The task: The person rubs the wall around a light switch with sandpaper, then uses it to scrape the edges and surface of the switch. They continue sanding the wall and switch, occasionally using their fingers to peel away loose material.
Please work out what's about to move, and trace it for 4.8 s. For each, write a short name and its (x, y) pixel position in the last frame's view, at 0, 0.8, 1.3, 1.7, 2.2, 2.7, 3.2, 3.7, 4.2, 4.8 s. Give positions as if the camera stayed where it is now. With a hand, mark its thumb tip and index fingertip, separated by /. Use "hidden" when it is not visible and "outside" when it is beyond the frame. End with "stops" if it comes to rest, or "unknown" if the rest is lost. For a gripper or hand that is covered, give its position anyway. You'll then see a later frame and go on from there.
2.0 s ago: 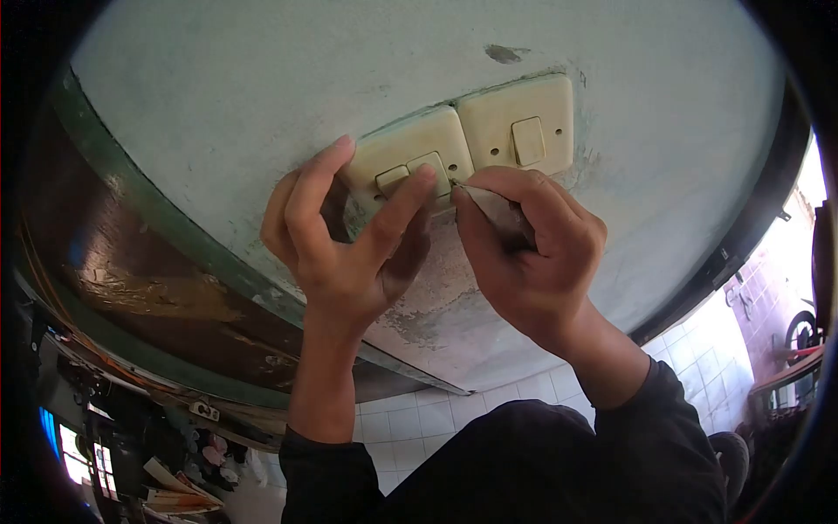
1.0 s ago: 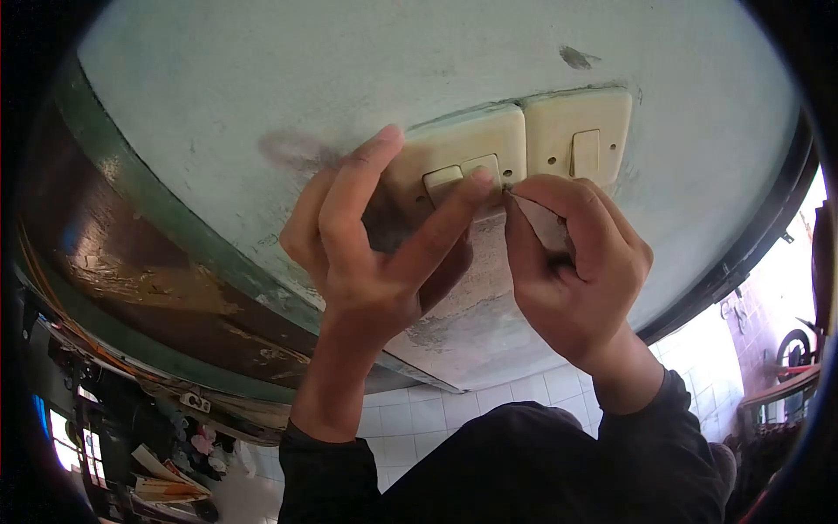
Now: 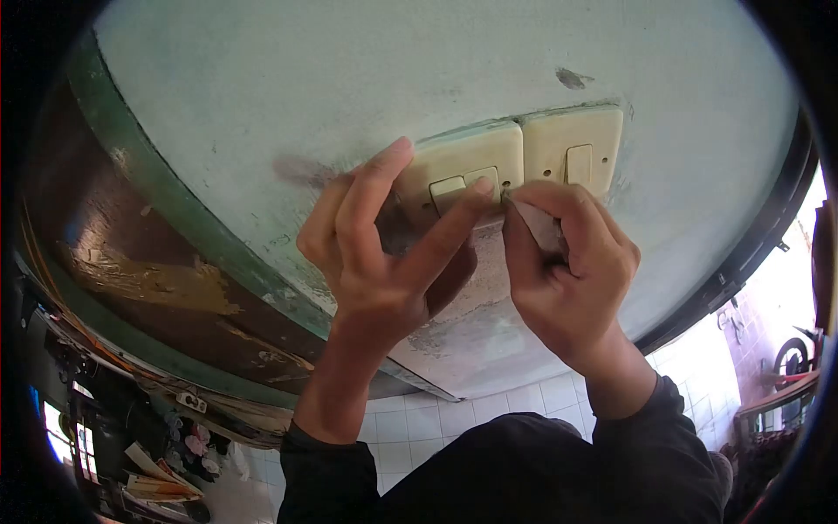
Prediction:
folded piece of sandpaper: (541, 228) (539, 223) (536, 215) (517, 246) (494, 241) (539, 232) (534, 234) (519, 245) (512, 264) (536, 262)
left hand: (461, 218)/(485, 184) (456, 223)/(488, 186) (446, 226)/(486, 187) (431, 204)/(469, 187) (455, 168)/(449, 149) (477, 177)/(479, 161) (462, 173)/(461, 163) (466, 178)/(462, 168) (468, 177)/(459, 165) (451, 257)/(454, 217)
right hand: (518, 213)/(524, 199) (517, 209)/(523, 192) (514, 206)/(519, 188) (493, 227)/(506, 215) (470, 226)/(486, 223) (515, 205)/(526, 203) (502, 212)/(516, 210) (501, 217)/(519, 212) (490, 243)/(505, 233) (512, 241)/(527, 234)

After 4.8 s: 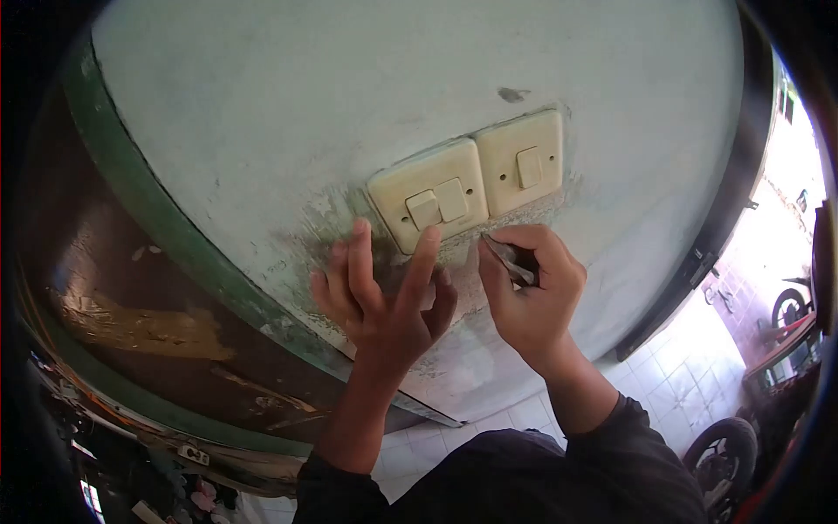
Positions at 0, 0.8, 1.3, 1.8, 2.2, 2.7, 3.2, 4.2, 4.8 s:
folded piece of sandpaper: (511, 262) (488, 266) (503, 260) (481, 266) (509, 249) (511, 249) (484, 262) (584, 298) (563, 281)
left hand: (433, 271)/(431, 233) (449, 286)/(442, 248) (448, 292)/(443, 254) (445, 290)/(446, 252) (448, 293)/(445, 253) (449, 292)/(449, 254) (446, 292)/(441, 251) (578, 311)/(566, 270) (546, 305)/(556, 284)
right hand: (486, 247)/(498, 238) (463, 245)/(471, 241) (496, 251)/(488, 229) (482, 266)/(466, 240) (500, 241)/(488, 222) (505, 238)/(490, 226) (490, 251)/(472, 235) (568, 285)/(569, 274) (563, 288)/(567, 274)

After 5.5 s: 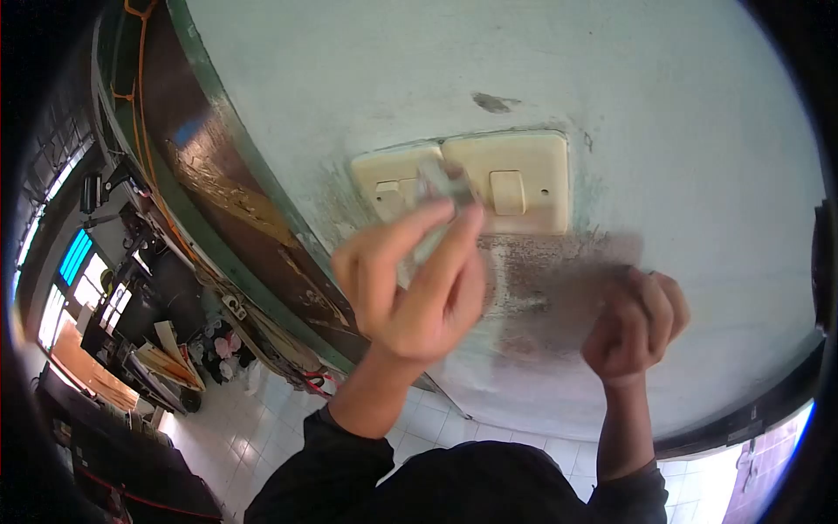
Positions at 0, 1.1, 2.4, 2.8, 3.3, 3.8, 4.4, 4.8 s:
folded piece of sandpaper: (444, 190) (434, 180) (440, 154) (433, 164) (427, 147) (435, 155) (460, 239) (490, 263)
left hand: (454, 247)/(459, 216) (493, 275)/(462, 199) (481, 254)/(477, 179) (483, 266)/(471, 179) (458, 259)/(465, 181) (466, 262)/(470, 182) (485, 312)/(486, 250) (526, 315)/(508, 265)
right hand: (626, 305)/(614, 289) (626, 321)/(610, 310) (621, 322)/(604, 301) (620, 323)/(605, 303) (618, 322)/(605, 305) (617, 314)/(602, 300) (620, 322)/(603, 303) (628, 320)/(612, 307)

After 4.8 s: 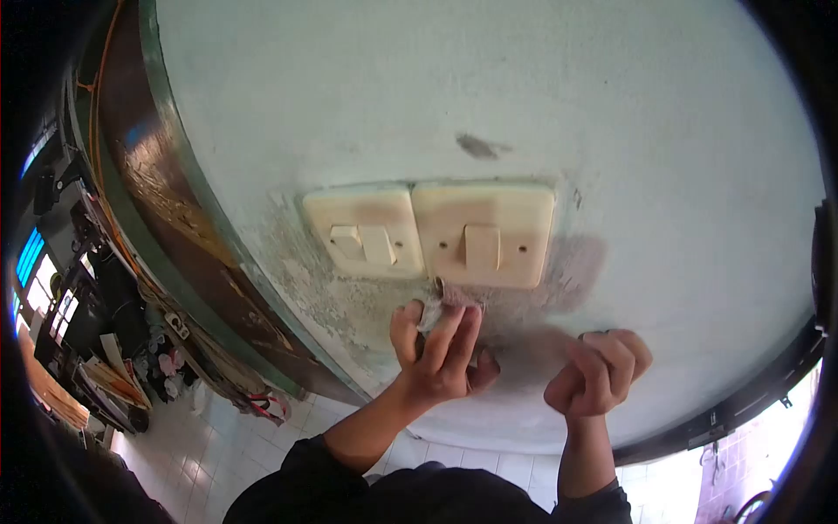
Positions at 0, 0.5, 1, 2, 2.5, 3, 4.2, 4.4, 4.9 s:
folded piece of sandpaper: (445, 301) (515, 322) (519, 323) (548, 292) (553, 292) (527, 289) (568, 297) (648, 311) (528, 294)
left hand: (482, 352)/(465, 305) (494, 387)/(504, 345) (463, 402)/(480, 377) (378, 368)/(386, 368) (377, 375)/(384, 374) (375, 376)/(384, 375) (370, 370)/(379, 370) (370, 370)/(377, 368) (381, 357)/(383, 354)
right hand: (587, 357)/(572, 347) (522, 374)/(524, 362) (513, 328)/(525, 318) (529, 319)/(511, 283) (524, 332)/(509, 285) (509, 327)/(484, 273) (546, 326)/(536, 285) (623, 333)/(634, 308) (495, 317)/(488, 287)

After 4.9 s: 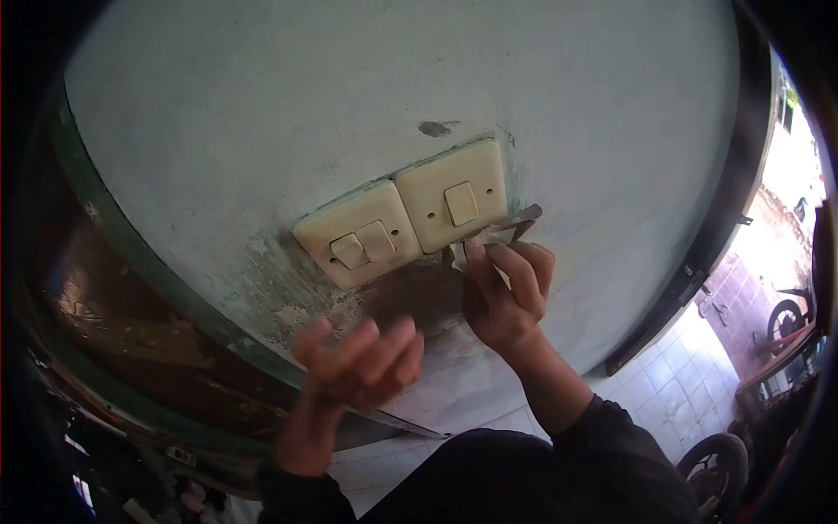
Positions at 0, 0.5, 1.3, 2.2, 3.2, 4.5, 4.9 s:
folded piece of sandpaper: (498, 236) (519, 223) (543, 200) (541, 198) (537, 198) (520, 230) (551, 275)
left hand: (409, 352)/(410, 347) (482, 186)/(506, 114) (503, 182)/(535, 121) (454, 239)/(454, 191) (460, 244)/(448, 201) (452, 233)/(454, 196) (476, 263)/(479, 212)
right hand: (479, 269)/(466, 244) (494, 241)/(506, 235) (524, 205)/(526, 216) (494, 242)/(499, 195) (497, 251)/(487, 214) (501, 280)/(484, 257) (536, 308)/(535, 298)

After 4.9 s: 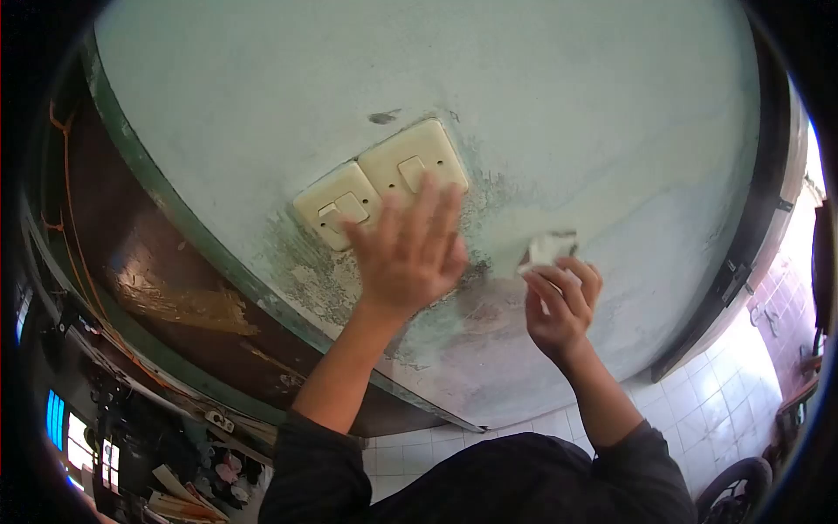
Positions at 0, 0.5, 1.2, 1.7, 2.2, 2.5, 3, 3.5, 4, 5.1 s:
folded piece of sandpaper: (549, 252) (636, 380) (660, 326) (641, 179) (703, 161) (514, 267) (528, 273) (637, 408) (647, 447) (549, 386)
left hand: (459, 234)/(452, 185) (491, 265)/(497, 210) (463, 343)/(491, 327) (379, 459)/(360, 445) (379, 478)/(373, 472) (393, 498)/(391, 499) (403, 466)/(424, 454) (593, 467)/(592, 444) (640, 443)/(643, 435) (423, 502)/(420, 495)
right hand: (536, 286)/(528, 274) (634, 378)/(633, 371) (663, 321)/(664, 324) (598, 204)/(627, 177) (679, 159)/(695, 143) (503, 314)/(487, 280) (523, 291)/(520, 288) (651, 394)/(654, 393) (657, 438)/(661, 418) (559, 383)/(557, 369)

